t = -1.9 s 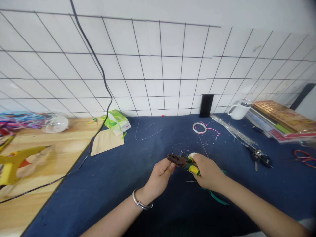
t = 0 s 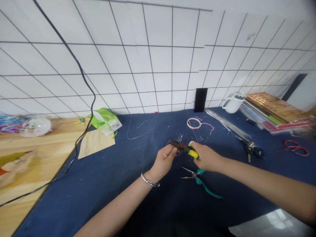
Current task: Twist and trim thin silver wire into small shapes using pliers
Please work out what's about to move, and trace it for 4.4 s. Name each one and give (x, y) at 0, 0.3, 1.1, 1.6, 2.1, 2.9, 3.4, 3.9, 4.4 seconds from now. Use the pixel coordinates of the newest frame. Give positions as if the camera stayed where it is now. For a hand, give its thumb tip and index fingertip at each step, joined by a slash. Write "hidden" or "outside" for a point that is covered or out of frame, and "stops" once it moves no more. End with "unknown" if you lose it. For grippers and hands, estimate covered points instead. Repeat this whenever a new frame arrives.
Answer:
bundle of thin silver wires: (178, 143) (177, 141) (179, 138) (176, 136) (176, 137) (178, 140) stops
left hand: (177, 148)/(179, 154) (176, 146)/(179, 152) (180, 142)/(181, 148) (175, 141)/(178, 147) (176, 142)/(178, 148) (178, 145)/(180, 151) stops
right hand: (196, 159)/(191, 152) (195, 158)/(189, 151) (192, 156)/(191, 151) (192, 153)/(189, 150) (195, 159)/(188, 150) (193, 158)/(188, 148) (198, 159)/(192, 153) (201, 161)/(192, 154) (188, 157)/(189, 152)

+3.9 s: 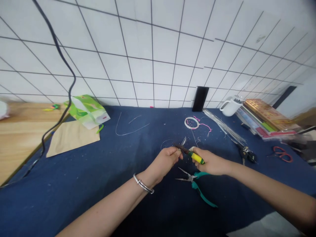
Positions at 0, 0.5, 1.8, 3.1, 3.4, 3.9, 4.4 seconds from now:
right hand: (201, 167)/(193, 158) (188, 161)/(188, 155) (196, 164)/(192, 158) (193, 164)/(186, 154) (194, 164)/(189, 157) (194, 167)/(191, 161) (197, 167)/(192, 161)

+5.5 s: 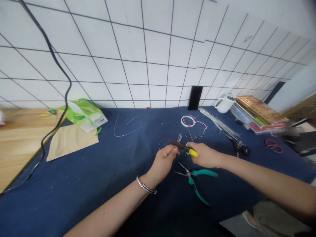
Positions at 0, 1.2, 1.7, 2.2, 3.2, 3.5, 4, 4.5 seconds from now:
yellow and green combination pliers: (187, 150) (187, 154) (186, 151) (187, 152) (193, 158) (191, 156) (190, 152) (190, 152)
bundle of thin silver wires: (178, 142) (178, 145) (177, 143) (178, 142) (183, 146) (180, 145) (178, 143) (179, 141)
right hand: (195, 158)/(190, 153) (192, 163)/(190, 158) (189, 161)/(189, 157) (189, 160)/(188, 158) (195, 166)/(194, 163) (196, 166)/(195, 163) (200, 158)/(195, 148) (198, 159)/(193, 153)

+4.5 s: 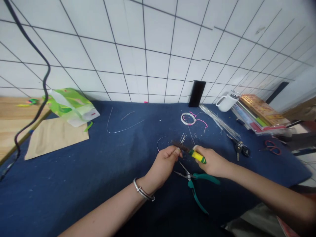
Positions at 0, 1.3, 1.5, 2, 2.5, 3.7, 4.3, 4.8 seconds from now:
yellow and green combination pliers: (192, 153) (192, 157) (192, 158) (193, 159) (195, 164) (190, 160) (192, 164) (197, 161)
bundle of thin silver wires: (181, 142) (183, 147) (183, 147) (184, 148) (185, 150) (182, 148) (183, 152) (177, 147)
left hand: (180, 149)/(182, 157) (180, 154)/(182, 161) (182, 154)/(184, 162) (183, 155)/(186, 163) (184, 158)/(185, 165) (182, 154)/(183, 159) (181, 158)/(183, 162) (178, 151)/(178, 156)
right hand: (199, 161)/(194, 155) (205, 175)/(195, 163) (202, 174)/(193, 161) (200, 170)/(195, 163) (205, 176)/(198, 167) (201, 173)/(193, 163) (201, 175)/(195, 166) (212, 178)/(200, 167)

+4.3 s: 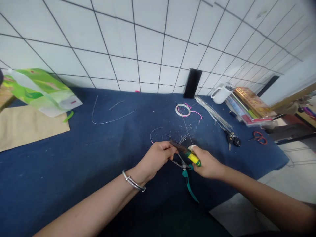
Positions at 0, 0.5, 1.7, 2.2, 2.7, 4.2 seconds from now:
yellow and green combination pliers: (188, 154) (194, 151) (21, 207) outside hidden hidden
teal needle-nose pliers: (187, 171) (187, 171) (187, 171) (187, 171) hidden (191, 148)
bundle of thin silver wires: (179, 143) (172, 137) (123, 220) hidden (58, 205) (166, 123)
left hand: (177, 148)/(179, 153) (174, 141)/(174, 146) outside unknown
right hand: (197, 165)/(191, 156) (208, 167)/(196, 157) (68, 198)/(66, 193) unknown

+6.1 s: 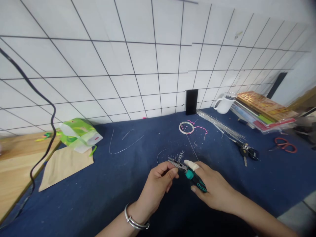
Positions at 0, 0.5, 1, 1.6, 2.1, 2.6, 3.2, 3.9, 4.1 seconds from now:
teal needle-nose pliers: (190, 174) (187, 174) (187, 175) (186, 176) (186, 178) (186, 177) (188, 177) (190, 184) (189, 180)
bundle of thin silver wires: (178, 161) (176, 159) (178, 161) (178, 162) (180, 164) (179, 163) (180, 164) (182, 170) (180, 166)
left hand: (177, 168)/(178, 173) (174, 165)/(174, 170) (177, 168)/(175, 174) (176, 167)/(177, 174) (177, 169)/(177, 175) (176, 170)/(176, 178) (177, 171)/(178, 177) (177, 177)/(178, 184) (177, 172)/(177, 180)
right hand: (196, 187)/(188, 163) (191, 188)/(186, 166) (191, 194)/(186, 170) (189, 194)/(185, 177) (190, 197)/(186, 184) (189, 193)/(188, 183) (188, 187)/(190, 180) (197, 194)/(190, 183) (199, 195)/(191, 184)

